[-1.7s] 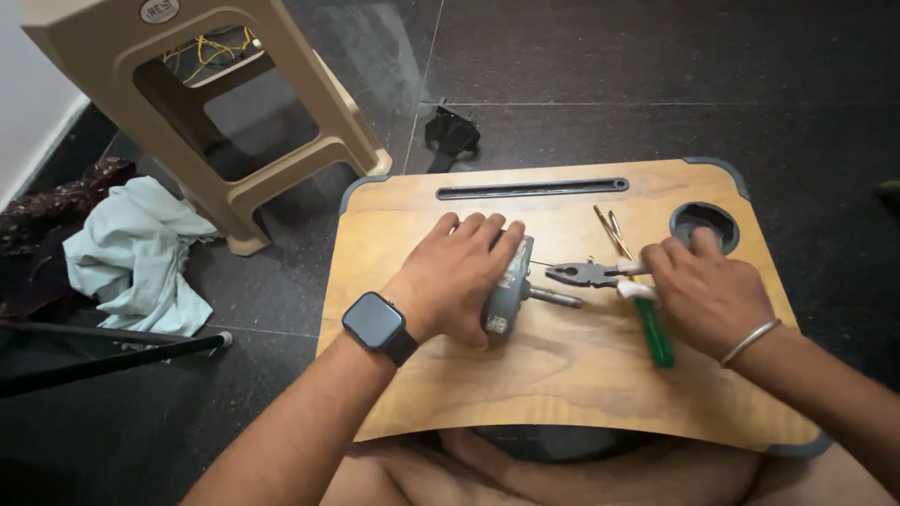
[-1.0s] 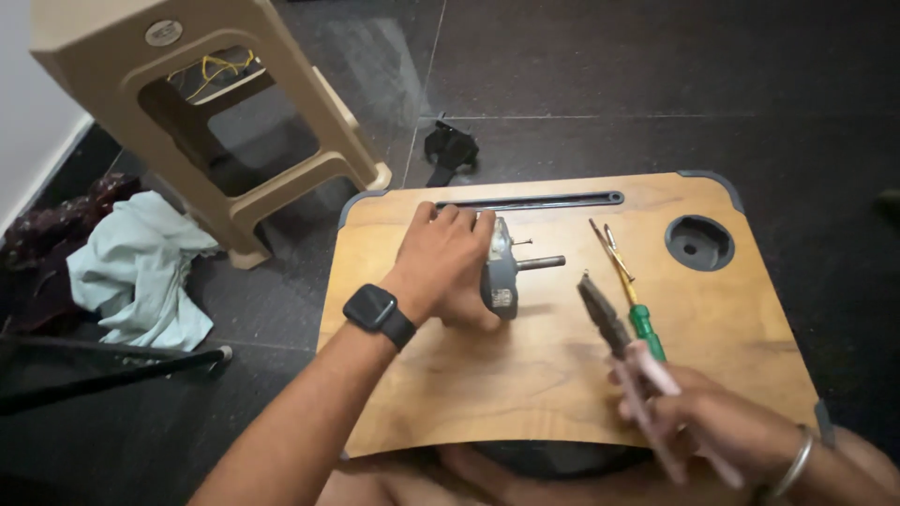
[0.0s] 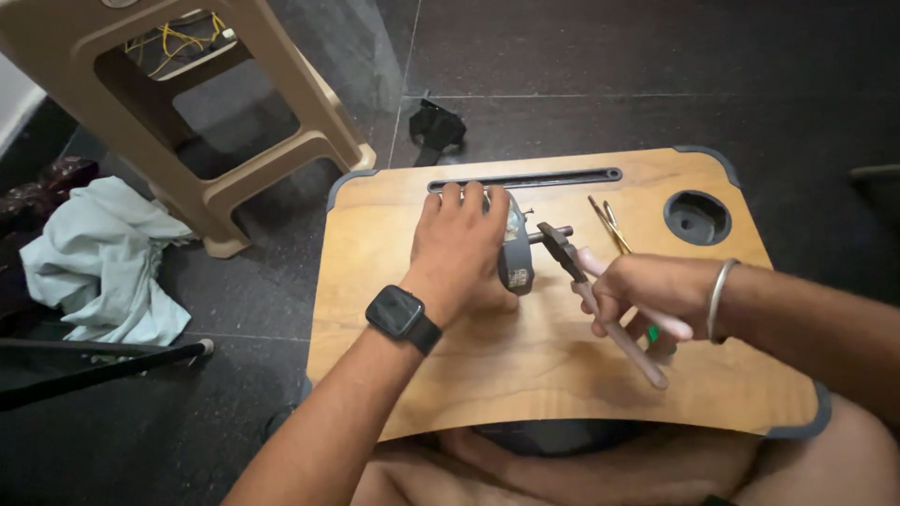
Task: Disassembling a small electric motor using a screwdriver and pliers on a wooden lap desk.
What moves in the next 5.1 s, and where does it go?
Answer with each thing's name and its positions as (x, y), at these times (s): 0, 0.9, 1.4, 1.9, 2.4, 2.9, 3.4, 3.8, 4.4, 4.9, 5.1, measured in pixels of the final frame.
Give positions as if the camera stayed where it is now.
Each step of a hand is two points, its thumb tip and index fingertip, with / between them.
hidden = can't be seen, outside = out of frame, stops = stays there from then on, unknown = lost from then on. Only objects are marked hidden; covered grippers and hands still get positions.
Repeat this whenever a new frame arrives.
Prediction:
grey electric motor: (510, 246) (520, 253) (500, 235) (524, 257) (514, 245) (517, 244) (520, 225) (522, 233) (532, 257) (511, 245) (518, 254)
pink-handled pliers: (588, 281) (601, 266) (577, 277) (606, 258) (578, 284) (576, 287) (599, 257) (598, 266) (603, 265) (586, 279) (591, 285)
left hand: (506, 299)/(495, 196) (515, 302)/(501, 201) (507, 279)/(477, 191) (519, 305)/(500, 205) (514, 293)/(491, 197) (515, 293)/(494, 194) (524, 286)/(493, 187) (524, 287)/(494, 191) (521, 297)/(496, 195) (521, 286)/(488, 197) (523, 288)/(489, 194)
right hand: (590, 312)/(591, 313) (581, 263)/(599, 289) (580, 313)/(565, 296) (572, 243)/(590, 284) (588, 307)/(579, 306) (591, 314)/(579, 307) (604, 302)/(587, 297) (600, 296)/(595, 301) (593, 279)/(593, 298) (586, 293)/(588, 300) (590, 284)/(591, 298)

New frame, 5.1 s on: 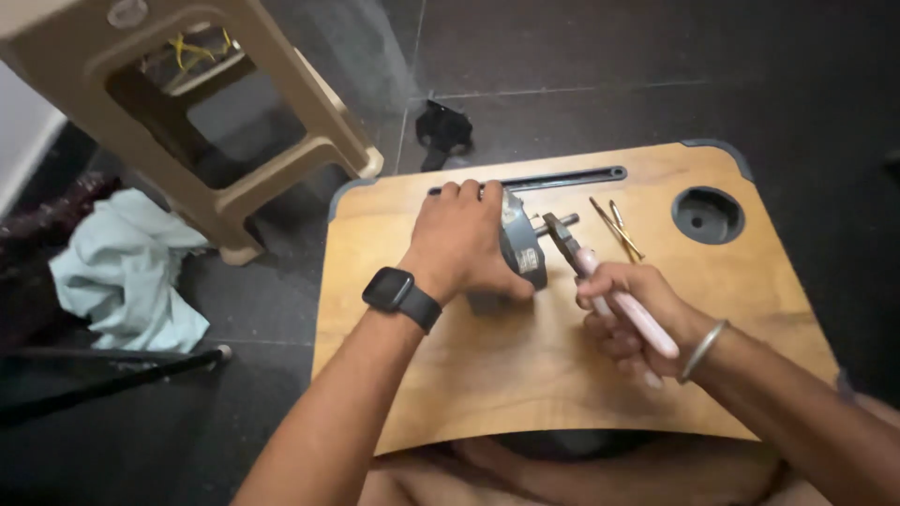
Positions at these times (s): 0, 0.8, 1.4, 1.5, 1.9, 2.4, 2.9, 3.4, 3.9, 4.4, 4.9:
grey electric motor: (513, 245) (495, 244) (498, 244) (500, 245) (499, 207) (505, 223) (512, 260) (516, 269) (515, 263) (516, 263) (523, 271)
pink-handled pliers: (591, 274) (570, 283) (641, 353) (629, 341) (644, 355) (649, 349) (667, 352) (654, 317) (585, 280) (580, 265) (584, 281)
long thin motor bolt: hidden hidden hidden hidden hidden hidden (549, 202) (556, 212) (552, 203) (554, 201) (574, 223)
left hand: (519, 280)/(482, 185) (503, 284)/(486, 191) (516, 279)/(477, 191) (518, 288)/(479, 192) (512, 249)/(480, 160) (510, 259)/(517, 184) (537, 318)/(514, 219) (544, 333)/(518, 235) (526, 331)/(517, 227) (520, 325)/(520, 224) (528, 300)/(522, 216)
right hand: (589, 273)/(591, 286) (591, 318)/(598, 313) (625, 385)/(624, 352) (610, 377)/(619, 342) (625, 378)/(639, 340) (636, 385)/(641, 334) (650, 379)/(635, 359) (645, 360)/(627, 334) (595, 333)/(573, 301) (578, 294)/(575, 294) (577, 303)/(570, 303)

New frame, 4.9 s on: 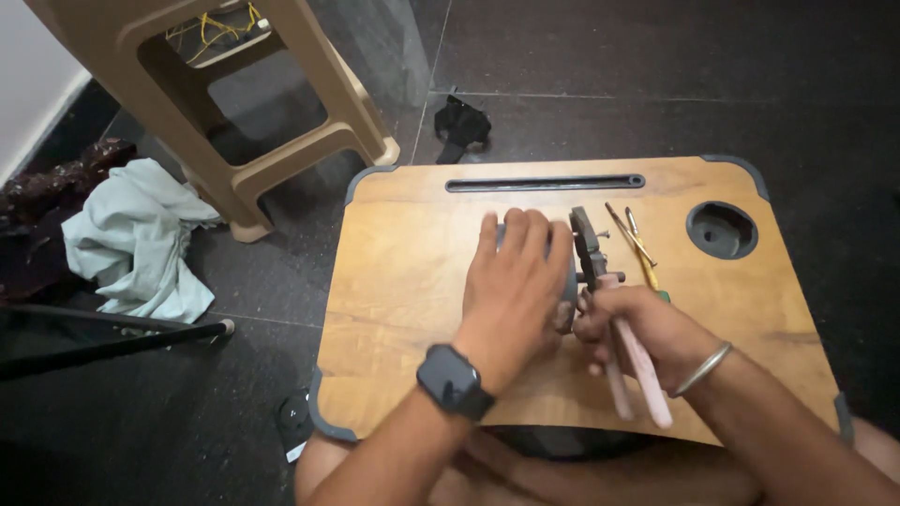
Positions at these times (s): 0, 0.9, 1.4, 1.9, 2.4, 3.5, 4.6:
pink-handled pliers: (602, 292) (611, 287) (613, 287) (626, 275) (640, 280) (688, 219) (675, 218)
long thin motor bolt: (598, 235) (588, 220) (585, 227) (575, 224) (585, 224) stops
left hand: (547, 305)/(551, 222) (547, 301)/(532, 229) (546, 300)/(530, 234) (563, 316)/(536, 239) (564, 321)/(538, 233) (560, 329)/(539, 227) (558, 328)/(536, 231)
right hand: (593, 313)/(586, 313) (607, 318)/(614, 306) (606, 320)/(609, 304) (618, 308)/(619, 295) (645, 298)/(646, 315) (705, 224)/(702, 201) (686, 215)/(688, 194)

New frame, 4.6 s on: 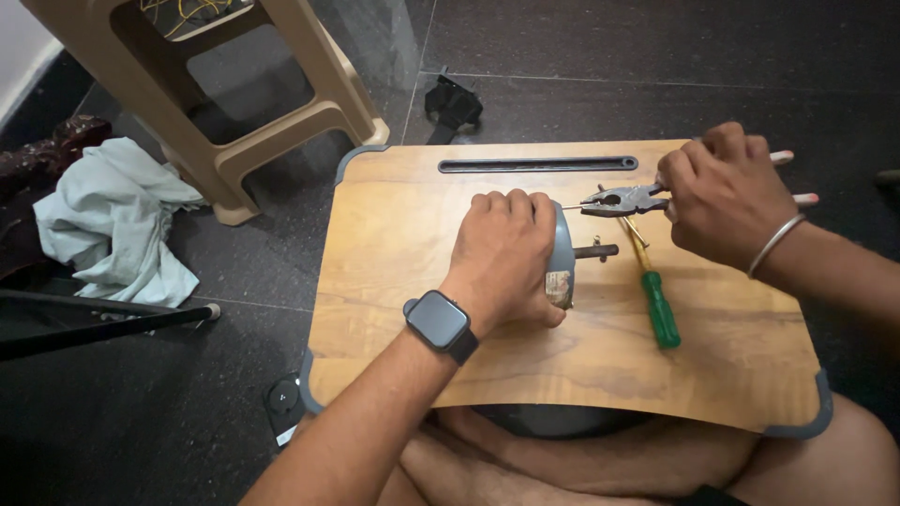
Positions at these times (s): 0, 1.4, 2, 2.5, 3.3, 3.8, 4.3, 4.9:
grey electric motor: (548, 257) (545, 261) (546, 256) (555, 260) (524, 252) (523, 255) (519, 265) (515, 344)
pink-handled pliers: (667, 200) (667, 215) (684, 230) (700, 235) (707, 267) (684, 224) (727, 347) (690, 394)
long thin motor bolt: (577, 207) (570, 204) (578, 204) (596, 199) (626, 205) (578, 245) stops
long thin motor bolt: hidden hidden hidden hidden (544, 207) (546, 207) (548, 215) (552, 317)
left hand: (548, 311)/(527, 212) (537, 316)/(527, 211) (538, 315)/(531, 207) (548, 317)/(529, 204) (527, 310)/(510, 206) (526, 310)/(515, 207) (517, 329)/(519, 214) (504, 412)/(515, 278)
right hand: (678, 197)/(680, 176) (709, 240)/(702, 239) (727, 252)/(716, 230) (751, 219)/(759, 205) (709, 290)/(707, 290) (687, 248)/(694, 240) (694, 369)/(716, 366) (657, 411)/(671, 411)

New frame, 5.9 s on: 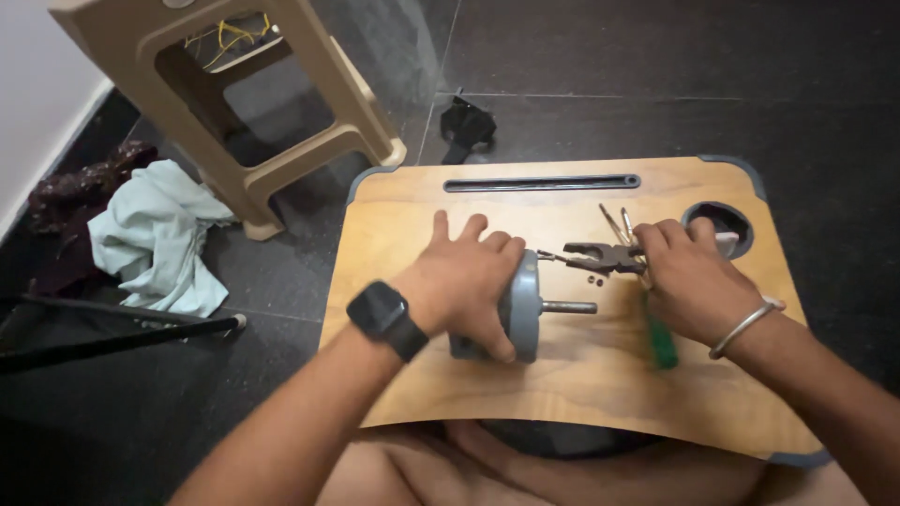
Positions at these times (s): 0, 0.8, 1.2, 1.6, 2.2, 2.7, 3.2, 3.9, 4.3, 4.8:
grey electric motor: (509, 308) (516, 300) (519, 305) (520, 302) (521, 301) stops
pink-handled pliers: (640, 259) (623, 257) (624, 256) (625, 255) (638, 258) (645, 246) (633, 242) (631, 239) (628, 248) (634, 233)
left hand: (505, 363)/(508, 259) (521, 363)/(513, 246) stops
right hand: (653, 279)/(642, 237) (637, 270)/(630, 240) (639, 262)/(636, 233) (636, 261)/(638, 241) (662, 275)/(655, 264) (658, 237)/(670, 229) (646, 242)/(633, 217) (640, 230)/(642, 219) (657, 258)/(645, 252) (654, 242)/(645, 220)

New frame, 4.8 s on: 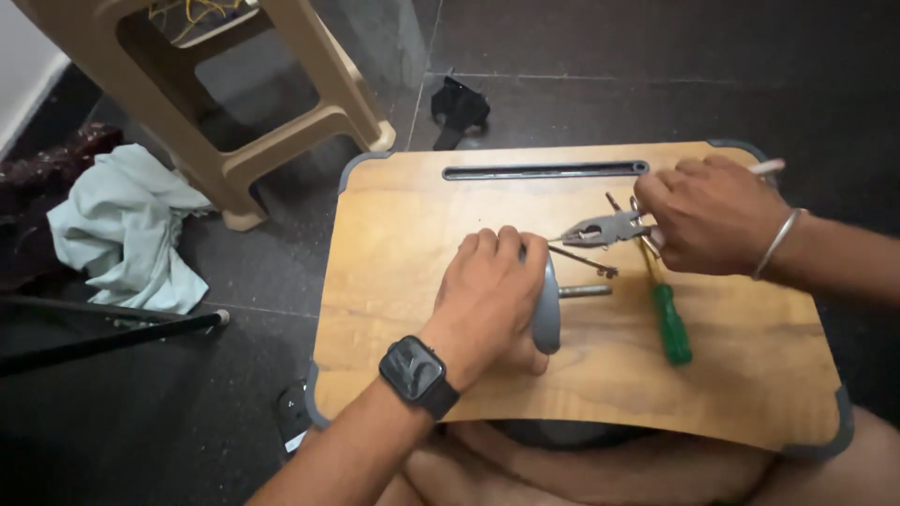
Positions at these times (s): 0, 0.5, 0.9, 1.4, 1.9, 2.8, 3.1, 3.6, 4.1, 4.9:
grey electric motor: (534, 295) (527, 306) (536, 302) (523, 302) (522, 298) (513, 298) (503, 276) (489, 269) (495, 258) (504, 268)
pink-handled pliers: (648, 224) (657, 249) (661, 252) (829, 175) (685, 242) (743, 288) (763, 299) (763, 299) (752, 286) (567, 300)
long thin motor bolt: (560, 239) (557, 248) (566, 245) (702, 169) (583, 271) stops
left hand: (532, 365)/(526, 256) (522, 367)/(527, 258) (531, 366)/(531, 261) (524, 360)/(519, 257) (523, 358)/(516, 255) (528, 345)/(515, 222) (546, 296)/(486, 218) (534, 233)/(456, 241) (531, 298)/(489, 216) (507, 343)/(499, 207)
right hand: (669, 233)/(658, 209) (713, 273)/(688, 261) (691, 268)/(683, 247) (845, 206)/(848, 199) (697, 260)/(704, 246) (726, 304)/(760, 274) (671, 355)/(676, 326) (695, 354)/(711, 330) (755, 324)/(790, 310) (570, 320)/(543, 333)

